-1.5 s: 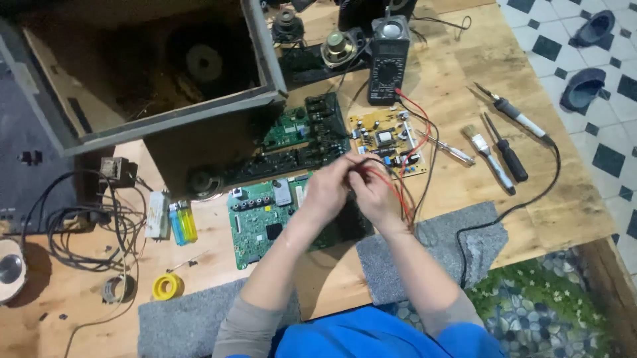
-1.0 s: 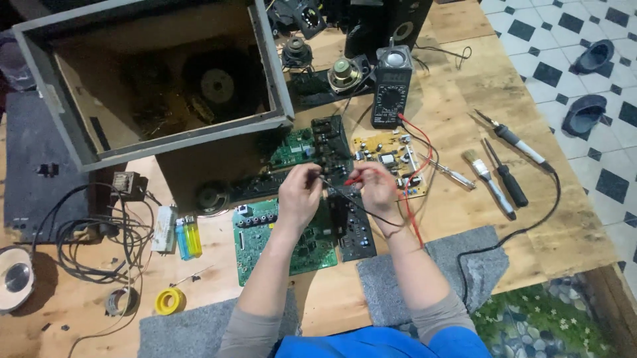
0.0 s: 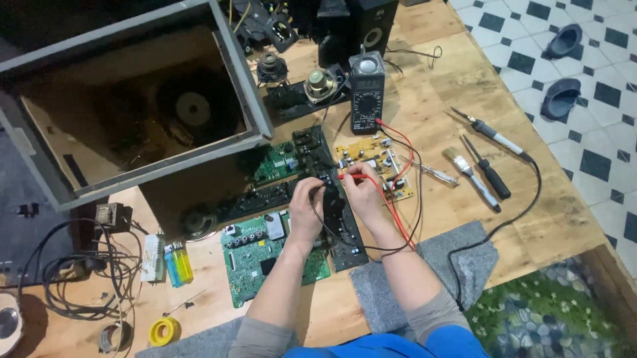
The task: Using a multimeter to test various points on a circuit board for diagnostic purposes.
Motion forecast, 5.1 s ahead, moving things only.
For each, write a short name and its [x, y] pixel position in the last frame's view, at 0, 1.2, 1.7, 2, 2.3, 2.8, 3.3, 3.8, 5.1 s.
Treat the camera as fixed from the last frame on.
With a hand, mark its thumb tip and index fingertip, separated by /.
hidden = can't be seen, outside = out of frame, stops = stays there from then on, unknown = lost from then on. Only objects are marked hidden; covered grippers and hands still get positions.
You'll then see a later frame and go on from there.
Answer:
red multimeter probe: [348, 177] [345, 179] [346, 177] [346, 178] [348, 182] [336, 186] [334, 186] [331, 193] [331, 200]
black multimeter probe: [314, 193] [316, 193] [318, 194] [317, 196] [305, 200] [305, 212] [307, 213] [299, 215] [304, 218]
left hand: [322, 187]/[321, 184] [324, 187]/[322, 182] [326, 190]/[326, 183] [327, 190]/[325, 184] [310, 193]/[310, 186] [313, 206]/[312, 200] [314, 204]/[316, 200] [305, 208]/[305, 203] [312, 212]/[311, 208]
right hand: [349, 174]/[350, 172] [345, 175]/[345, 173] [345, 174]/[344, 172] [343, 175]/[343, 174] [347, 174]/[347, 167] [330, 182]/[330, 180] [327, 183]/[327, 181] [324, 187]/[322, 185] [321, 193]/[319, 192]

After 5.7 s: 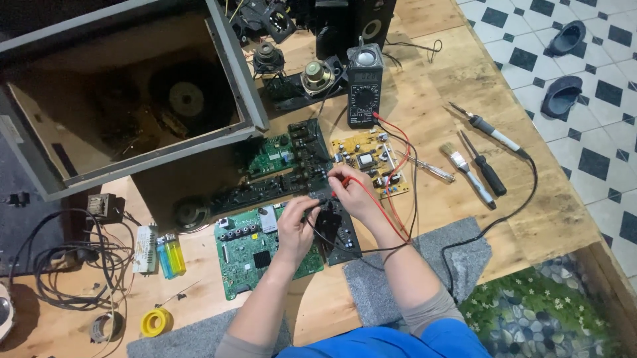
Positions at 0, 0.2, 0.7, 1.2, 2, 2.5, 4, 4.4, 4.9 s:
black multimeter probe: [308, 215] [307, 215] [302, 212] [307, 213] [312, 216] [321, 222] stops
left hand: [318, 207]/[318, 202] [319, 207]/[318, 201] [311, 207]/[311, 200] [316, 208]/[314, 202] [322, 210]/[321, 203] [330, 215]/[330, 209] [333, 217]/[334, 211] stops

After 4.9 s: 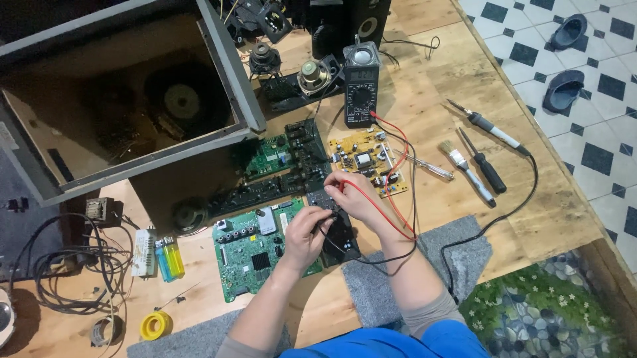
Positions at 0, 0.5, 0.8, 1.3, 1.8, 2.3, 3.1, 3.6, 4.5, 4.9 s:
red multimeter probe: [339, 192] [339, 193] [334, 196] [331, 199] [332, 199] [332, 200] [331, 202] stops
left hand: [330, 219]/[331, 212] [318, 214]/[312, 202] [322, 216]/[318, 207] [321, 215]/[319, 208] [320, 214]/[317, 207] [322, 217]/[318, 208] [325, 219]/[321, 211] [322, 217]/[319, 209] [318, 219]/[317, 212] [319, 219]/[317, 214]
right hand: [328, 188]/[326, 186] [327, 191]/[324, 185] [323, 202]/[319, 190] [322, 205]/[318, 193] [323, 205]/[319, 194] [324, 206]/[318, 197] [324, 205]/[318, 197] [323, 206]/[318, 200] [333, 215]/[322, 205] [328, 215]/[321, 206]

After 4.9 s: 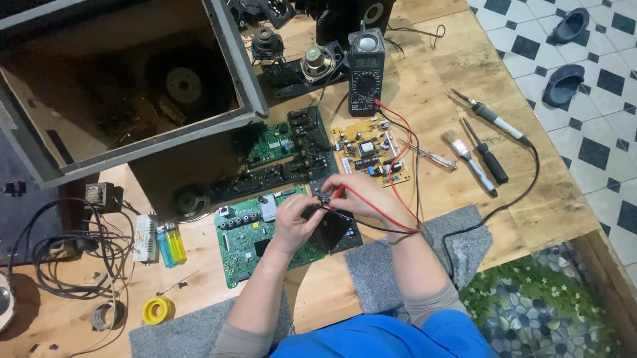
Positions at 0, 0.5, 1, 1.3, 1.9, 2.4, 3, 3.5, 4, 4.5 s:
black multimeter probe: [322, 206] [325, 210] [320, 219] [318, 213] [322, 213] [322, 214] [321, 214] [323, 215] [328, 218] [327, 219]
left hand: [323, 207]/[320, 203] [327, 210]/[326, 207] [324, 221]/[323, 216] [328, 213]/[328, 206] [330, 211]/[329, 207] [333, 212]/[328, 209] [331, 211]/[326, 209] [333, 214]/[327, 211] [337, 219]/[332, 217] [338, 218]/[332, 217]

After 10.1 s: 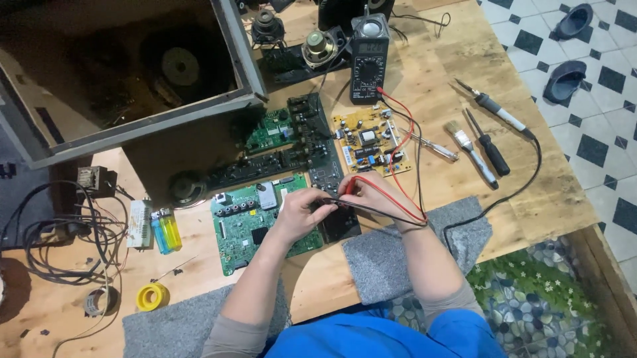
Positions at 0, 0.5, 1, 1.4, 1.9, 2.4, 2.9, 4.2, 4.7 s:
black multimeter probe: [329, 201] [331, 198] [331, 199] [330, 199] [318, 195] [317, 193] [317, 191] [315, 193] [312, 197]
left hand: [335, 205]/[332, 200] [335, 204]/[333, 199] [339, 206]/[335, 201] [339, 206]/[333, 200] [321, 196]/[322, 194] [319, 194]/[320, 189] [317, 190]/[318, 184] stops

